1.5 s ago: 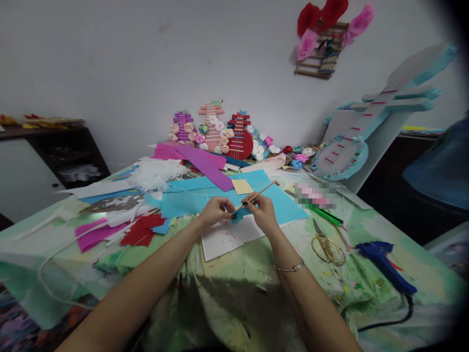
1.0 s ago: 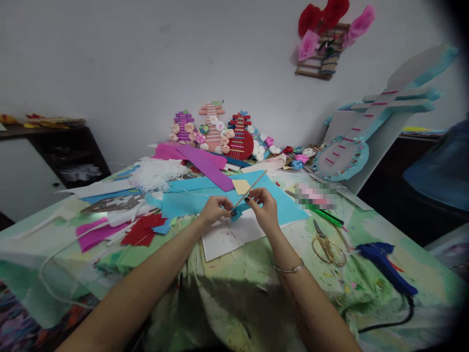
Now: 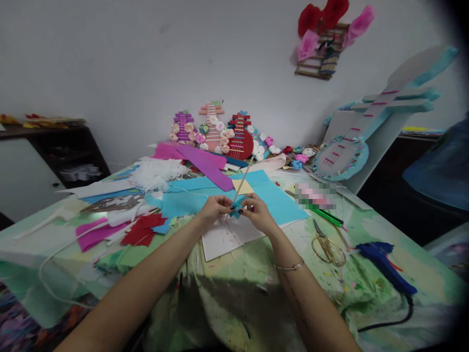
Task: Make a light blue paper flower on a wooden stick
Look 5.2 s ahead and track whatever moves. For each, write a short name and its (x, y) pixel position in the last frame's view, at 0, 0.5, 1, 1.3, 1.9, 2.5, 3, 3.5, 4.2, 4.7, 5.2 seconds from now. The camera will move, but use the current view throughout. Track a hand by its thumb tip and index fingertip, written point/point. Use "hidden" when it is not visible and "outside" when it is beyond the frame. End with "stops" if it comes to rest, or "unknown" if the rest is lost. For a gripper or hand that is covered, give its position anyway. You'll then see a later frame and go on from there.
light blue paper flower: (237, 208) (236, 207) (239, 209) (244, 203) (243, 210) stops
thin wooden stick: (242, 183) (246, 182) (252, 181) (255, 180) (260, 191) (263, 192) stops
left hand: (235, 211)/(232, 206) (235, 212)/(232, 207) (238, 210)/(236, 205) (240, 203)/(238, 199) (241, 212)/(238, 207) (244, 213)/(242, 210) (241, 210)/(242, 209) (238, 209)/(240, 207) stops
right hand: (237, 210)/(239, 210) (235, 215)/(238, 214) (240, 214)/(241, 213) (248, 197)/(249, 199) (247, 200)/(246, 200) stops

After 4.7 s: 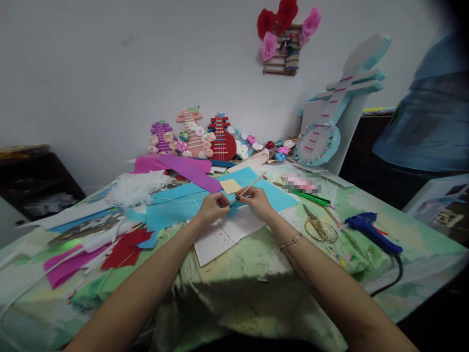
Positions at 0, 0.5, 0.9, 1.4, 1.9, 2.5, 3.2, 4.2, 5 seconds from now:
light blue paper flower: (235, 206) (235, 207) (235, 207) (235, 206) (235, 206) (235, 206) (235, 206) (236, 205) (229, 194)
thin wooden stick: (250, 187) (250, 187) (250, 187) (250, 188) (249, 188) (249, 188) (249, 188) (250, 187) (260, 184)
left hand: (229, 208)/(228, 207) (229, 208)/(228, 207) (228, 209)/(228, 207) (228, 209)/(228, 207) (228, 209)/(228, 207) (228, 209)/(228, 207) (228, 209)/(227, 207) (230, 209)/(229, 207) (223, 197)/(222, 195)
right hand: (237, 198)/(237, 196) (236, 198)/(237, 197) (237, 198)/(237, 198) (237, 198)/(237, 198) (237, 198)/(237, 197) (237, 199)/(237, 197) (237, 199)/(237, 197) (239, 194)/(241, 195) (257, 188)/(254, 175)

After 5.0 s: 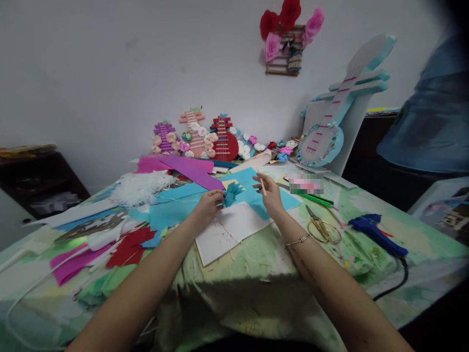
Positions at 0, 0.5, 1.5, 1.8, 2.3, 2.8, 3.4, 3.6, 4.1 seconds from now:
light blue paper flower: (232, 195) (232, 197) (233, 202) (235, 207) stops
thin wooden stick: (262, 185) (247, 194) (244, 198) (247, 201) (246, 204) (246, 204) stops
left hand: (225, 198)/(225, 196) (224, 196)/(225, 194) (233, 201)/(233, 198) (237, 205)/(235, 202) (237, 206)/(234, 204) (238, 208)/(236, 204) (235, 204)/(234, 200) stops
right hand: (260, 188)/(257, 175) (246, 190)/(244, 195) (239, 201)/(241, 204) (241, 193)/(239, 198) (237, 205)/(238, 202) (237, 206)/(240, 203) (237, 204)/(243, 205) stops

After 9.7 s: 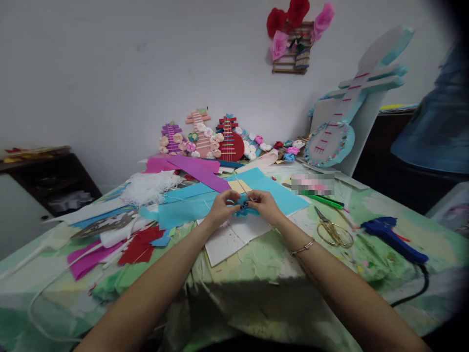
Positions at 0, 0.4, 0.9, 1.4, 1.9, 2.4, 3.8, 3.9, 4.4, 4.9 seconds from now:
light blue paper flower: (244, 204) (242, 205) (242, 206) (242, 207) (241, 208) (240, 209) (239, 215) stops
thin wooden stick: (254, 203) (254, 203) (253, 204) (255, 207) (255, 209) (255, 206) (258, 202) (258, 202) (261, 197) (261, 197)
left hand: (243, 207)/(239, 200) (244, 207)/(238, 204) (241, 206)/(238, 205) (244, 207)/(237, 203) (244, 208)/(236, 203) (243, 208)/(236, 202) (238, 198)/(241, 201) (237, 198)/(240, 201) (241, 201)/(240, 203) (243, 201)/(241, 204)
right hand: (245, 203)/(245, 202) (245, 206)/(245, 202) (246, 207)/(248, 204) (246, 205)/(249, 203) (245, 206)/(247, 205) (244, 208)/(247, 206) (254, 203)/(247, 203) (253, 202)/(247, 202) (253, 200)/(248, 202) (255, 199)/(248, 201)

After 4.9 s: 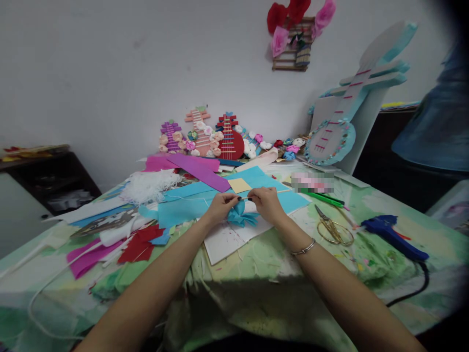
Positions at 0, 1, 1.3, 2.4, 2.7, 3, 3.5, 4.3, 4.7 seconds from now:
right hand: (255, 197)/(248, 200) (249, 198)/(252, 203) (247, 197)/(251, 202) stops

